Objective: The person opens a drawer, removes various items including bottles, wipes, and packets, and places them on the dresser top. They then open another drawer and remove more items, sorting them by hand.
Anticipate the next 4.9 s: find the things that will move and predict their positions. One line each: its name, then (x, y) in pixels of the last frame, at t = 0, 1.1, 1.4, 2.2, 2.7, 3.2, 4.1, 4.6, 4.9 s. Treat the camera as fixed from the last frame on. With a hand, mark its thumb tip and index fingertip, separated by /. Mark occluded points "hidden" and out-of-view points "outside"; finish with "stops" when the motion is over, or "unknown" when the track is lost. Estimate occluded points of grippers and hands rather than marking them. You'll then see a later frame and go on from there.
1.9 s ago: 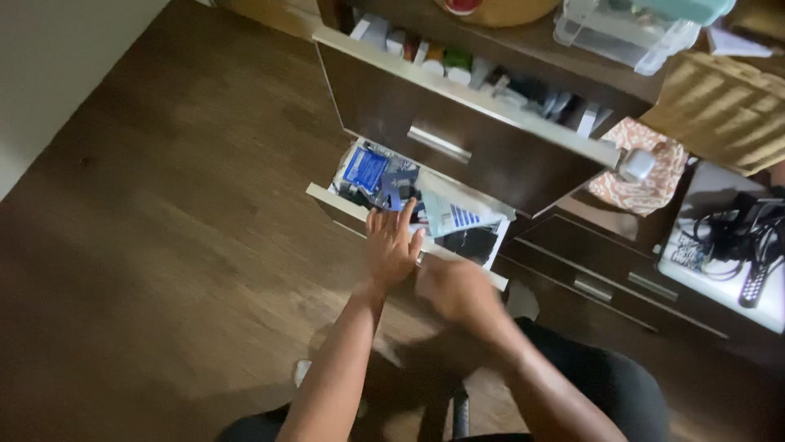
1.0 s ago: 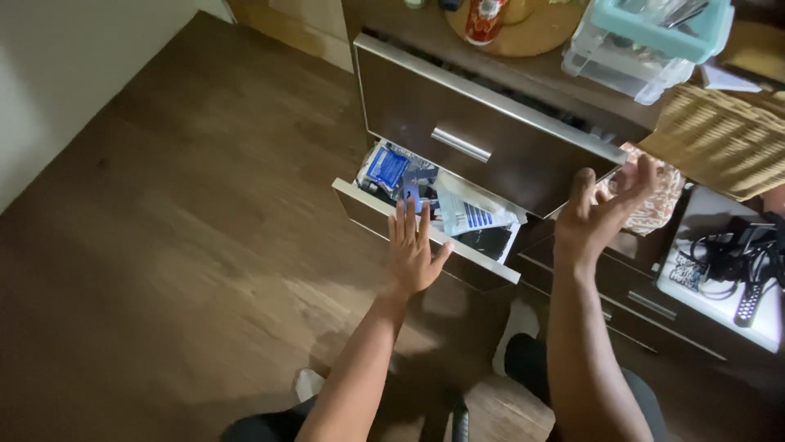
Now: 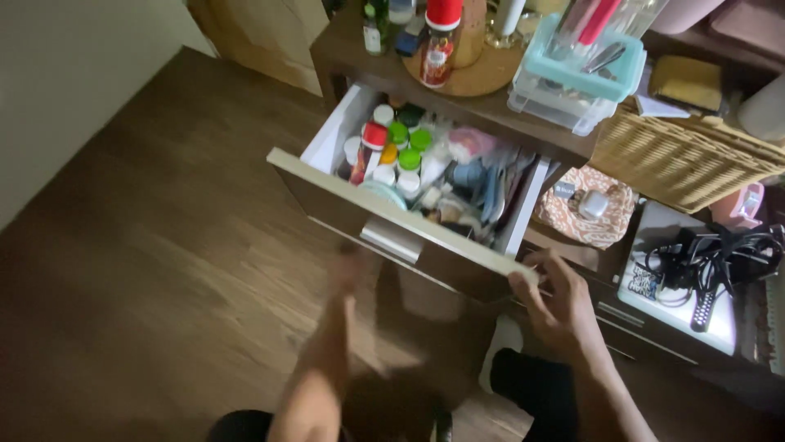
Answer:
deep dark wood drawer with silver handle: (396, 230) (359, 298) (363, 295) (385, 241) (395, 215) stops
white spray can with red cap: (369, 150) (336, 189) (327, 158) (324, 125) (348, 150) (344, 147) (358, 158) (351, 167) (326, 165)
red and orange patterned spray can with red cap: (439, 43) (439, 43) (439, 43) (439, 43) (413, 45) (403, 46) (388, 123) (374, 137) (384, 117)
left hand: (356, 249)/(366, 257) (336, 184)/(338, 173) (327, 166)/(319, 128) (322, 119)/(298, 72) (351, 134)/(353, 106) (360, 119)/(349, 100) (389, 161)/(371, 126) (383, 169)/(365, 129) (364, 147)/(330, 118)
right hand: (512, 277)/(519, 266) (459, 362)/(467, 339) (456, 359)/(457, 324) (469, 278)/(468, 249) (411, 37)/outside (414, 57)/outside (380, 106)/(436, 97) (402, 119)/(412, 94) (408, 98)/(424, 87)

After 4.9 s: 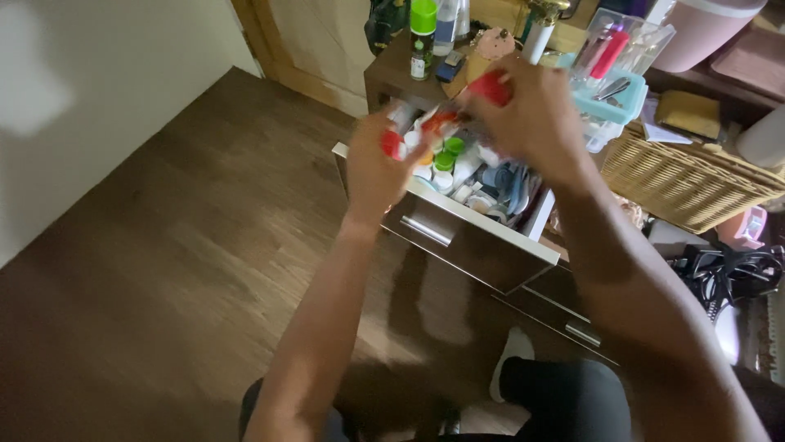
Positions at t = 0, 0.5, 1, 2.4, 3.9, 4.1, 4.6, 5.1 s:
deep dark wood drawer with silver handle: (432, 221) (432, 221) (432, 221) (432, 221) (419, 209) (413, 211) (390, 239) (368, 273)
white spray can with red cap: (391, 153) (335, 161) (304, 223) (283, 297) (277, 294) stops
red and orange patterned spray can with red cap: (464, 107) (446, 126) (326, 214) (284, 290) (278, 281) stops
pink and clear plastic bag of cotton pads: (485, 147) (485, 147) (485, 147) (485, 147) (485, 147) (485, 147) (485, 147) (465, 179)
left hand: (430, 139)/(402, 111) (342, 148)/(314, 103) (322, 238)/(320, 203) (292, 303)/(282, 291) (411, 160)/(405, 152) (402, 161)/(391, 174) (376, 198)/(366, 209) (354, 232)/(340, 251)
right hand: (477, 97)/(491, 88) (462, 122)/(473, 101) (336, 225)/(335, 202) (306, 297)/(312, 281) (432, 137)/(428, 106) (505, 140)/(510, 124) (476, 188)/(479, 141) (462, 210)/(448, 166)

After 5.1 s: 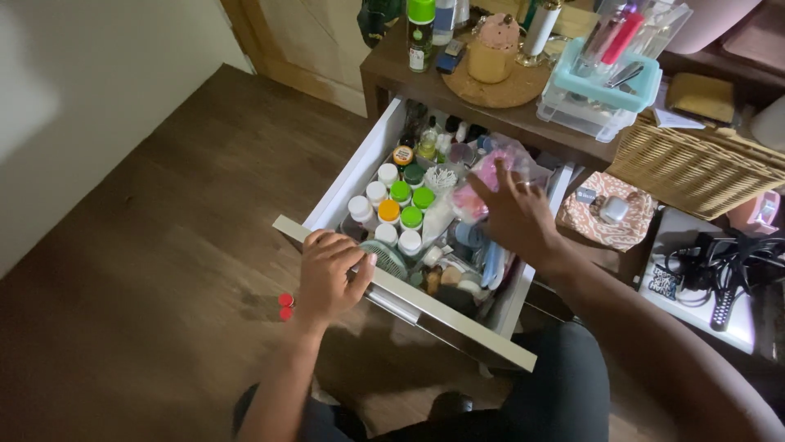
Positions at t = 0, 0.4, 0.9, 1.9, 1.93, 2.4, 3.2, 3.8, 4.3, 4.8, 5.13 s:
deep dark wood drawer with silver handle: (395, 296) (389, 314) (378, 334) stops
pink and clear plastic bag of cotton pads: (488, 184) (486, 185) (474, 170) (497, 180) (496, 179) (492, 185) (433, 186) (401, 167) (392, 163) (377, 157) (369, 156)
mint green hairbrush: (384, 258) (384, 258) (369, 287) (360, 251) (361, 257) (377, 299) (364, 295) stops
left hand: (377, 252)/(361, 273) (368, 265)/(349, 288) (355, 281)/(355, 259) (328, 266)/(349, 234) (330, 273)/(353, 245) (349, 293)/(361, 295) (432, 208)/(425, 180) (399, 186)/(387, 168) (400, 186)/(372, 170) (387, 178)/(359, 163) (381, 173)/(354, 162)
right hand: (485, 217)/(469, 170) (479, 203)/(479, 187) (487, 192)/(492, 171) (516, 204)/(518, 181) (515, 204)/(518, 181) (507, 207)/(513, 191) (472, 215)/(456, 180) (489, 319)/(475, 308) (570, 209)/(557, 185) (509, 181)/(514, 166) (529, 167)/(538, 186)

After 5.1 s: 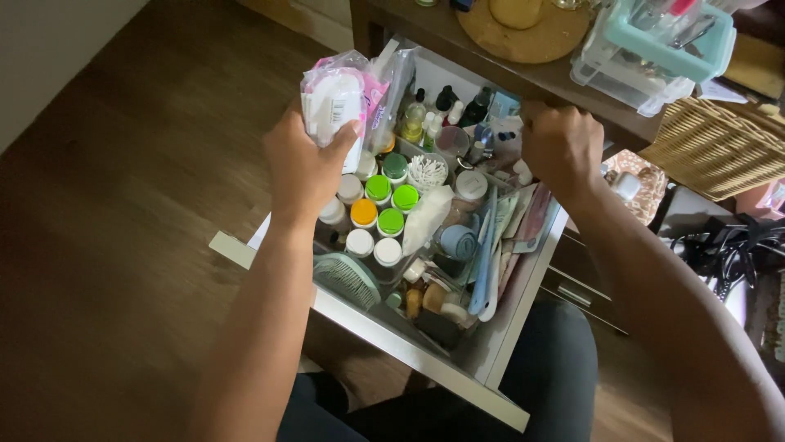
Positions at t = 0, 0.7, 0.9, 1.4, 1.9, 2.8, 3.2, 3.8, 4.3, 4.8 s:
dark spray can with green cap: hidden hidden hidden outside outside outside outside (345, 39) outside outside
pink and clear plastic bag of cotton pads: (343, 102) (373, 110) (365, 101) (378, 114) (441, 163) (462, 174) stops
left hand: (360, 124)/(326, 110) (383, 140)/(368, 119) (391, 129)/(363, 109) (400, 134)/(403, 145) (383, 130)/(380, 130) (379, 141)/(374, 128) (375, 142)/(372, 130) (313, 116)/(315, 98) (315, 122)/(320, 98) (324, 121)/(328, 100)
right hand: (531, 118)/(540, 142) (456, 146)/(474, 77) (408, 168)/(420, 99) (388, 170)/(403, 109) (435, 190)/(442, 146) outside outside (378, 21)/outside outside outside

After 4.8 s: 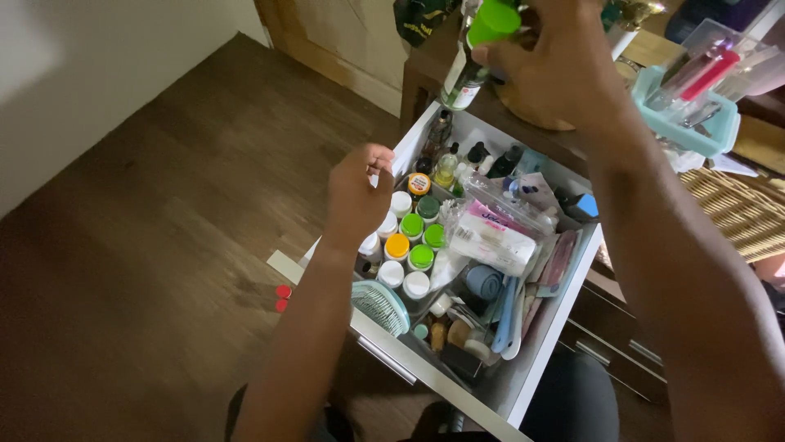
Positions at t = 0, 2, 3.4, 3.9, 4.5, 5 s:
deep dark wood drawer with silver handle: (391, 350) (391, 350) (410, 341) (412, 341) (445, 269) (460, 197)
left hand: (384, 175)/(391, 158) (389, 177)/(398, 164) (397, 168)/(400, 161) (416, 146)/(421, 134) (443, 164)/(449, 159) (454, 217)/(460, 198)

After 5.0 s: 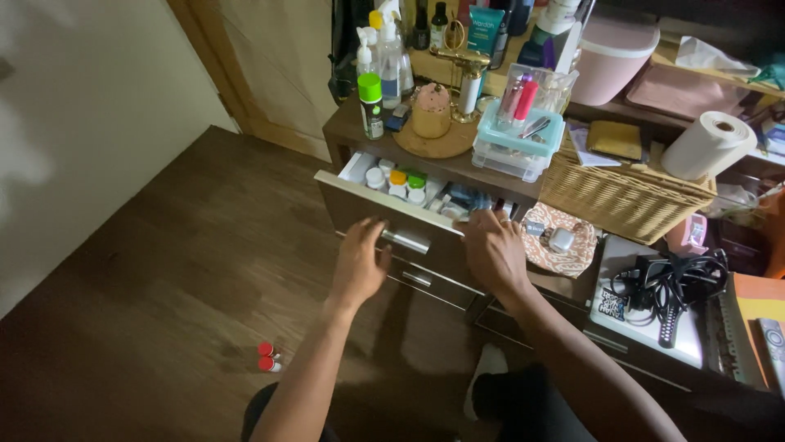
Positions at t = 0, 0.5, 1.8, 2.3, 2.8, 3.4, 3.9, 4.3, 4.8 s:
deep dark wood drawer with silver handle: (407, 230) (420, 204) (454, 242) stops
white spray can with red cap: (269, 365) (269, 365) (269, 365) (269, 365) (265, 368) (269, 302) (225, 152) (326, 116) (345, 115)
red and orange patterned spray can with red cap: (269, 350) (269, 350) (269, 350) (269, 350) (260, 361) (268, 291) (233, 131) (337, 97) (356, 84)
left hand: (387, 243)/(388, 228) (395, 222)/(394, 203) (228, 273)/(224, 269) (264, 355)/(251, 349) (282, 383)/(268, 360) (268, 301)/(267, 292) (234, 145)/(225, 114) (340, 96)/(335, 89) (347, 94)/(354, 80)
right hand: (463, 232)/(458, 227) (457, 242)/(462, 219) (389, 153)/(385, 138) unknown

